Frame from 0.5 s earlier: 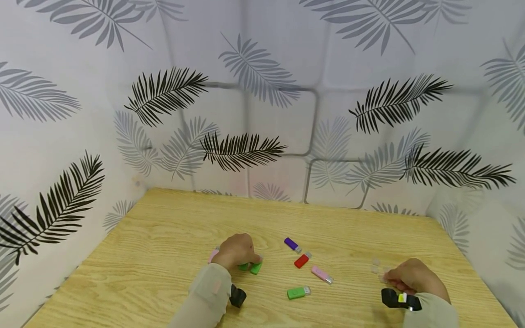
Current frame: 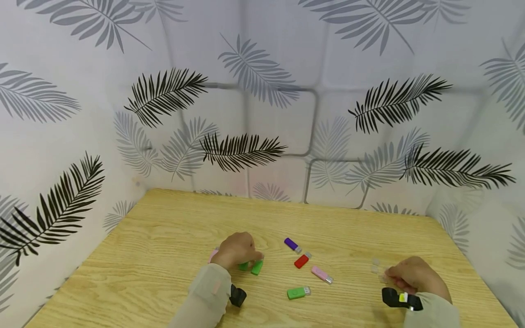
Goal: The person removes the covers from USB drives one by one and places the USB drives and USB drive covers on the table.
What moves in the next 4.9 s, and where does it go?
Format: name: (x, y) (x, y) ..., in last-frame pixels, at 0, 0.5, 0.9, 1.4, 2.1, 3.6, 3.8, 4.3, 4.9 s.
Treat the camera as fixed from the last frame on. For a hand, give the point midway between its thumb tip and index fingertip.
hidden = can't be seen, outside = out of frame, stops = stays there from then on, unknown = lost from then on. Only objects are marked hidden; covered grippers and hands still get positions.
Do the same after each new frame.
green USB drive: (298, 292) (298, 292) (298, 292) (298, 292) (298, 292) (298, 289) (297, 283) (299, 264) (292, 250)
clear USB cover: (308, 291) (308, 291) (308, 291) (308, 291) (308, 291) (305, 289) (303, 282) (304, 261) (297, 248)
left hand: (257, 250) (261, 248) (265, 249) (277, 256) (287, 269) (291, 281) (291, 275) (291, 260) (286, 249)
right hand: (383, 267) (376, 257) (365, 250) (343, 244) (322, 244) (316, 245) (316, 245) (313, 243) (301, 238)

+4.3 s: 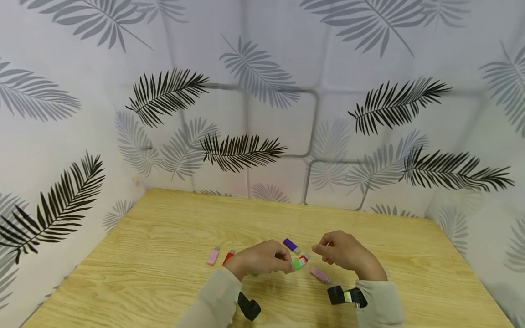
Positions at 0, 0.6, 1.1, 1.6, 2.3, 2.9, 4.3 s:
green USB drive: (298, 264) (291, 250) (290, 245) (290, 240) (290, 241) (290, 243) (287, 239)
clear USB cover: (303, 261) (296, 248) (298, 245) (298, 240) (296, 240) stops
left hand: (290, 261) (285, 250) (284, 241) (285, 235) stops
right hand: (312, 244) (300, 239) (295, 239) (296, 239) (294, 237) stops

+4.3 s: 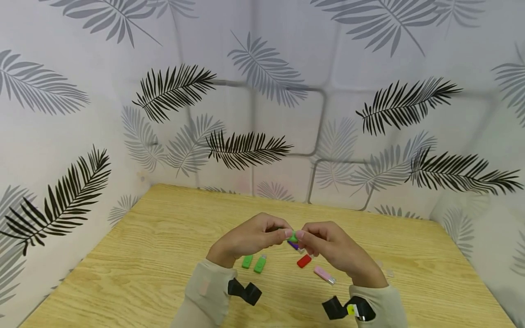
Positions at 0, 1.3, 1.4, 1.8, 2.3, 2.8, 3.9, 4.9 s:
green USB drive: (293, 238) (296, 237) (289, 230) (272, 219) (263, 216) (255, 217) (244, 219) (232, 231)
clear USB cover: (299, 237) (303, 236) (311, 234) (340, 227) (336, 233) (347, 231) (375, 243) (399, 266)
left hand: (292, 230) (292, 229) (283, 224) (267, 216) (262, 213) (256, 213) (246, 216) (235, 226)

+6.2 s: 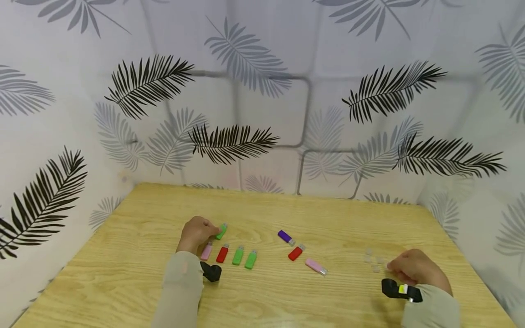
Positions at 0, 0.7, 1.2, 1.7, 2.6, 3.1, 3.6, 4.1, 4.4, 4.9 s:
pink USB drive: (315, 266) (315, 266) (315, 266) (315, 266) (315, 266) (315, 266) (313, 265) (312, 264) (307, 254) (296, 243)
clear USB cover: (324, 272) (324, 272) (324, 272) (324, 272) (324, 272) hidden hidden hidden hidden (307, 244)
left hand: (223, 228) (223, 228) (223, 228) (223, 228) (221, 224) (222, 216) (233, 207) (251, 209) (256, 211) (270, 218)
right hand: (384, 261) (381, 263) (380, 263) (372, 248) (324, 249) (321, 259) (321, 264) (320, 261) (310, 255) (302, 238)

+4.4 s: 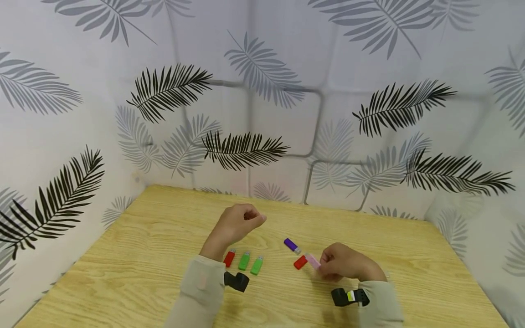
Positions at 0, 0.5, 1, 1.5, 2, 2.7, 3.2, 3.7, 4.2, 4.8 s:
pink USB drive: (313, 262) (303, 251) (299, 249) (298, 239) (300, 235) (299, 235) (300, 234) (301, 233) (272, 214) (271, 214)
clear USB cover: hidden (314, 251) (309, 249) (307, 239) (307, 235) (306, 234) (307, 233) (309, 232) (342, 222) (347, 222)
left hand: (265, 216) (279, 224) (293, 232) (294, 231) (294, 233) (294, 232) (293, 232) (289, 228) (265, 214) (269, 211)
right hand: (317, 263) (310, 246) (307, 241) (308, 235) stops

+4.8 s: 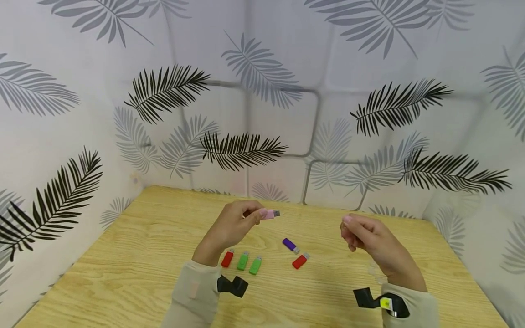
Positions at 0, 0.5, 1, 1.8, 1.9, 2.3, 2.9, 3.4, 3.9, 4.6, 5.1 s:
pink USB drive: (269, 214) (264, 211) (261, 216) (257, 218) (256, 218) (253, 223) (249, 229) (241, 235) (241, 239) stops
clear USB cover: (345, 221) (348, 224) (361, 227) (395, 235) (394, 238) (390, 251) (388, 255) (386, 259) (383, 263) stops
left hand: (267, 211) (266, 211) (263, 214) (259, 217) (259, 217) (256, 220) (252, 224) (244, 230) stops
right hand: (338, 223) (340, 219) (352, 218) (386, 227) (383, 230) (378, 244) (379, 249) (377, 254) stops

